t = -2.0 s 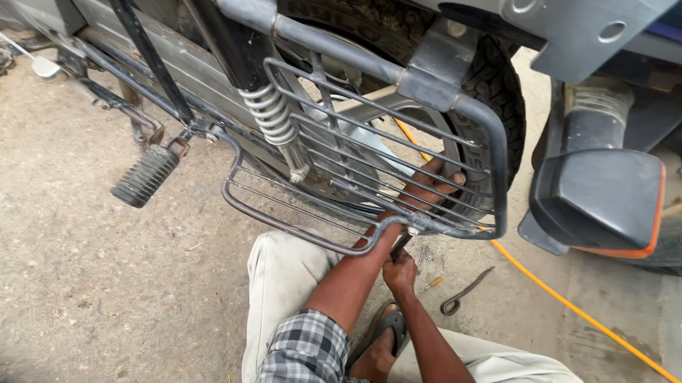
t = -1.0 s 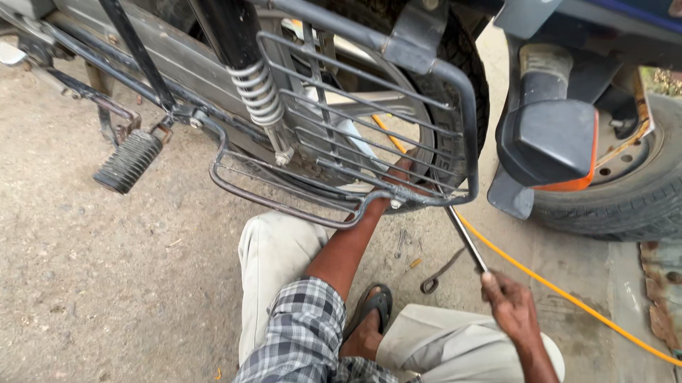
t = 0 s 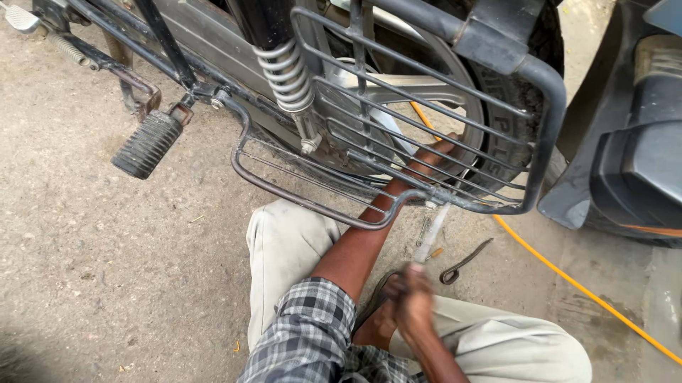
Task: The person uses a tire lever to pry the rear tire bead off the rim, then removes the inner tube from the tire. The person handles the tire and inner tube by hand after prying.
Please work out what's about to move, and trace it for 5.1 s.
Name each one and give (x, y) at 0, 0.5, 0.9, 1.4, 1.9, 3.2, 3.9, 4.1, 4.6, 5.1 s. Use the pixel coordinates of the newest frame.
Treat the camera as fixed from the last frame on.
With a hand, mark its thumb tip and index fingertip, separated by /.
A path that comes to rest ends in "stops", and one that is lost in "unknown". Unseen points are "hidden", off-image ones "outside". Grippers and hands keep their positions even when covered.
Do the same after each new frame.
steel tire lever: (434, 230) (403, 215) (438, 250) (480, 252) (524, 241) hidden (475, 250) (479, 253) (489, 241) (498, 216)
motorcycle rear wheel with black tire: (469, 112) (460, 107) (461, 107) (472, 109) (471, 109) (466, 113) (464, 95) (461, 99) (465, 108) (478, 110)
left hand: (452, 142)/(462, 151) (461, 150)/(462, 128) (468, 160)/(466, 141) (444, 175)/(436, 158) (447, 176)/(438, 159) (449, 169)/(444, 152) (430, 179)/(421, 166) (425, 177)/(415, 166) (423, 186)/(416, 175) (421, 184)/(412, 170)
right hand: (411, 265)/(406, 272) (390, 225)/(389, 221) (434, 290)/(435, 296) (498, 309)/(490, 309) (548, 269)/(548, 275) (383, 214)/(386, 208) (479, 299)/(473, 302) (497, 299)/(487, 304) (509, 269)/(505, 277) (534, 234)/(537, 241)

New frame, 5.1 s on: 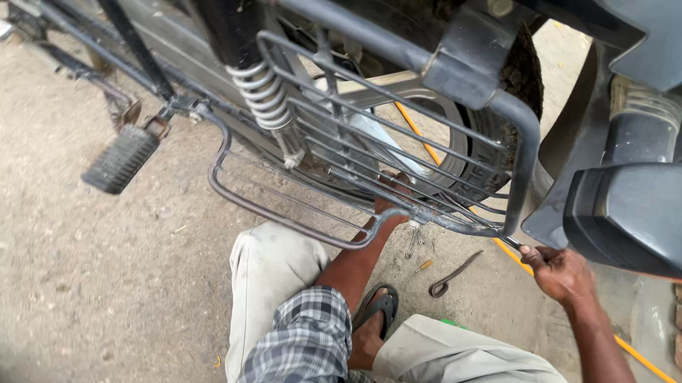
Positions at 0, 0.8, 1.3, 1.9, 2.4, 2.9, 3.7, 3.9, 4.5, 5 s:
steel tire lever: (488, 227) (337, 234) (399, 263) (494, 234) (504, 223) (470, 241) (403, 286) (424, 276) (474, 268) (474, 268)
motorcycle rear wheel with black tire: (458, 122) (451, 119) (452, 125) (448, 123) (446, 120) (434, 132) (417, 135) (376, 166) (401, 199) (463, 204)
left hand: (410, 196)/(401, 182) (425, 178)/(429, 174) (442, 153)/(448, 145) (462, 190)/(452, 145) (464, 180)/(457, 149) (449, 171)/(449, 154) (416, 229)/(406, 203) (423, 328)/(424, 307) (370, 268)/(364, 244) (396, 240)/(385, 228)
right hand: (525, 244)/(530, 250) (349, 226)/(333, 230) (392, 296)/(394, 290) (505, 273)/(503, 268) (523, 250)/(532, 257) (459, 259)/(462, 266) (402, 297)/(399, 300) (421, 287)/(418, 286) (464, 224)/(453, 216) (511, 184)/(483, 165)

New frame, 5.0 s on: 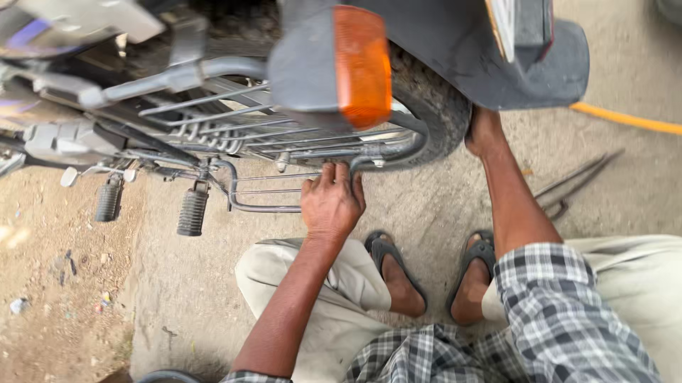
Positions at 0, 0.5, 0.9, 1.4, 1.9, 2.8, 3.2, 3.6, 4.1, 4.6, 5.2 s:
motorcycle rear wheel with black tire: (394, 117) (405, 136) (320, 130) (314, 137) (293, 165) (305, 105) (284, 96) (288, 92) (274, 96) (260, 100) (277, 100)
left hand: (356, 174)/(344, 169) (369, 176)/(358, 173) (364, 184)/(364, 177) (346, 185)/(346, 177) (353, 217)/(352, 197) (351, 213)/(343, 201) (360, 177)/(355, 163) (365, 182)/(362, 170) (363, 177)/(360, 168) (379, 181)/(381, 179) (372, 180)/(371, 173)
right hand: (478, 76)/(456, 77) (485, 84)/(463, 78) (462, 82)/(443, 82) (470, 132)/(461, 132) (398, 195)/(387, 172) (384, 156)/(384, 142) (392, 171)/(392, 154) (391, 166)/(390, 155) (375, 175)/(378, 160) (352, 175)/(350, 159) (379, 194)/(373, 170)

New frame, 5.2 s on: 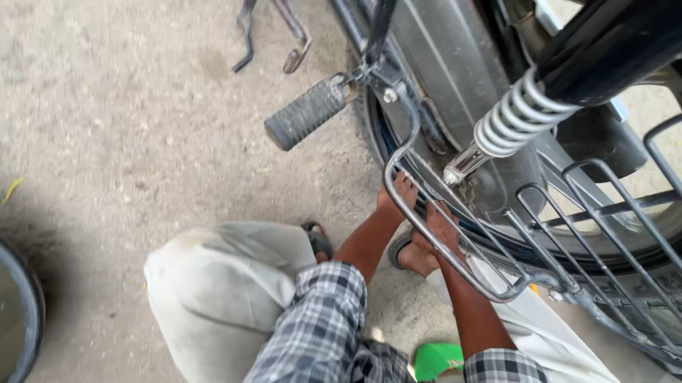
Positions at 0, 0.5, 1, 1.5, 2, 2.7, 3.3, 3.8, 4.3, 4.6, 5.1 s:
motorcycle rear wheel with black tire: (575, 149) (572, 156) (588, 146) (576, 157) (573, 148) (578, 159) (582, 160) (590, 145) (588, 157) (577, 159) (585, 160)
black inner tube with blue stripes: hidden hidden (428, 192) (427, 205) (430, 199) (428, 208) (434, 207) (442, 199) (439, 206) (432, 196) (448, 216)
left hand: (409, 199)/(411, 188) (416, 191)/(415, 183) (409, 199)/(409, 192) (414, 200)/(417, 192) (414, 196)/(411, 193) (421, 191)/(414, 190) (420, 185)/(411, 184) (416, 179)/(405, 178) (401, 178)/(392, 177) (395, 147)/(383, 143) (406, 180)/(389, 168)
right hand: (417, 231)/(430, 204) (410, 215)/(426, 191) (431, 224)/(447, 198) (426, 223)/(438, 208) (432, 210)/(442, 205) (436, 219)/(440, 219) (441, 218)/(445, 212) (479, 234)/(481, 222) (472, 256)/(480, 246) (514, 273)/(523, 269) (520, 271)/(534, 262)

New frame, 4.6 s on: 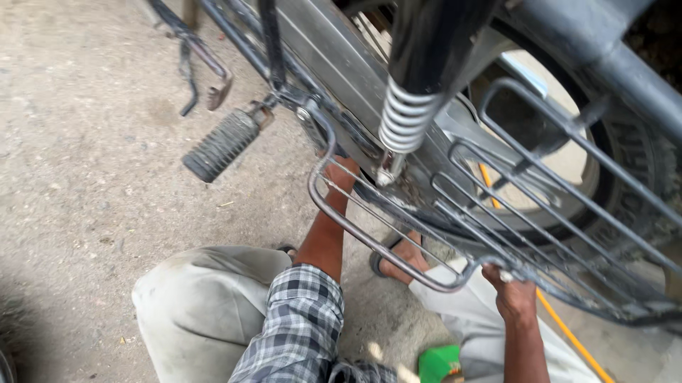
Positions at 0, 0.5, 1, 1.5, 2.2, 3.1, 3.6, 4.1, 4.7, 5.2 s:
motorcycle rear wheel with black tire: (522, 144) (525, 143) (546, 167) (541, 172) (554, 188) (539, 185) (546, 186) (553, 179) (538, 187) (540, 197)
black inner tube with blue stripes: (399, 203) (406, 220) (398, 220) (371, 218) (377, 223) (375, 256) (374, 275) (393, 247) (391, 279) (383, 326)
left hand: (353, 163)/(343, 161) (359, 192)/(342, 184) (353, 185)/(323, 164) (432, 246)/(423, 218) (445, 245)/(443, 236) (473, 276)/(469, 239) (465, 273)/(457, 268) (468, 284)/(457, 233) (493, 275)/(497, 259) (464, 311)/(457, 296)
right hand: (489, 267)/(496, 261) (490, 263)/(502, 252) (484, 271)/(490, 260) (480, 265)/(489, 256) (535, 242)/(624, 293) (537, 250)/(633, 282) (529, 250)/(612, 275) (534, 279)/(618, 284) (542, 255)/(636, 283) (548, 267)/(620, 288)

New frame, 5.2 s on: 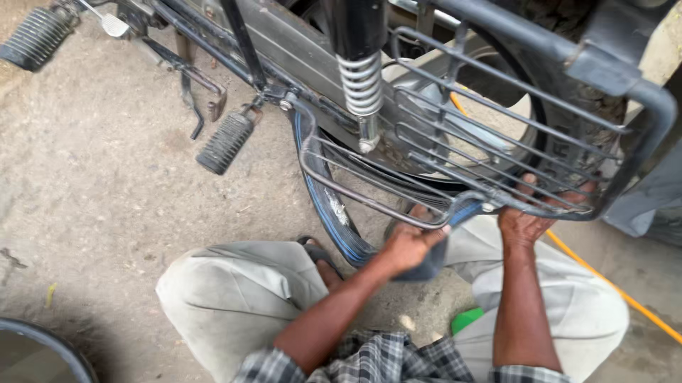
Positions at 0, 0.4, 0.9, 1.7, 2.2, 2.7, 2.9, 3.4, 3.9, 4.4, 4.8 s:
motorcycle rear wheel with black tire: (496, 117) (495, 105) (498, 80) (502, 85) (515, 94) (489, 107) (496, 100) (499, 107) (505, 99) (485, 93) (492, 87)
black inner tube with blue stripes: (378, 261) (409, 200) (425, 201) (488, 222) (480, 229) (446, 255) (444, 254) (467, 248) (479, 241) stops
left hand: (444, 229)/(441, 223) (334, 162)/(332, 166) (321, 121)/(289, 111) (394, 173)/(389, 176) (389, 172)/(391, 177) (338, 243)/(330, 244) (362, 247)/(333, 238) (413, 239)/(401, 234) (383, 188)/(389, 195) (400, 179)/(433, 195) (418, 164)/(435, 171)
right hand: (517, 177)/(588, 180) (507, 207)/(520, 195) (491, 210)/(500, 187) (507, 202)/(511, 187) (510, 197)/(530, 178) (518, 202)/(537, 179) (504, 206)/(523, 186) (531, 204)/(559, 180) (497, 200)/(510, 185) (512, 200)/(548, 174) (526, 194)/(546, 177)

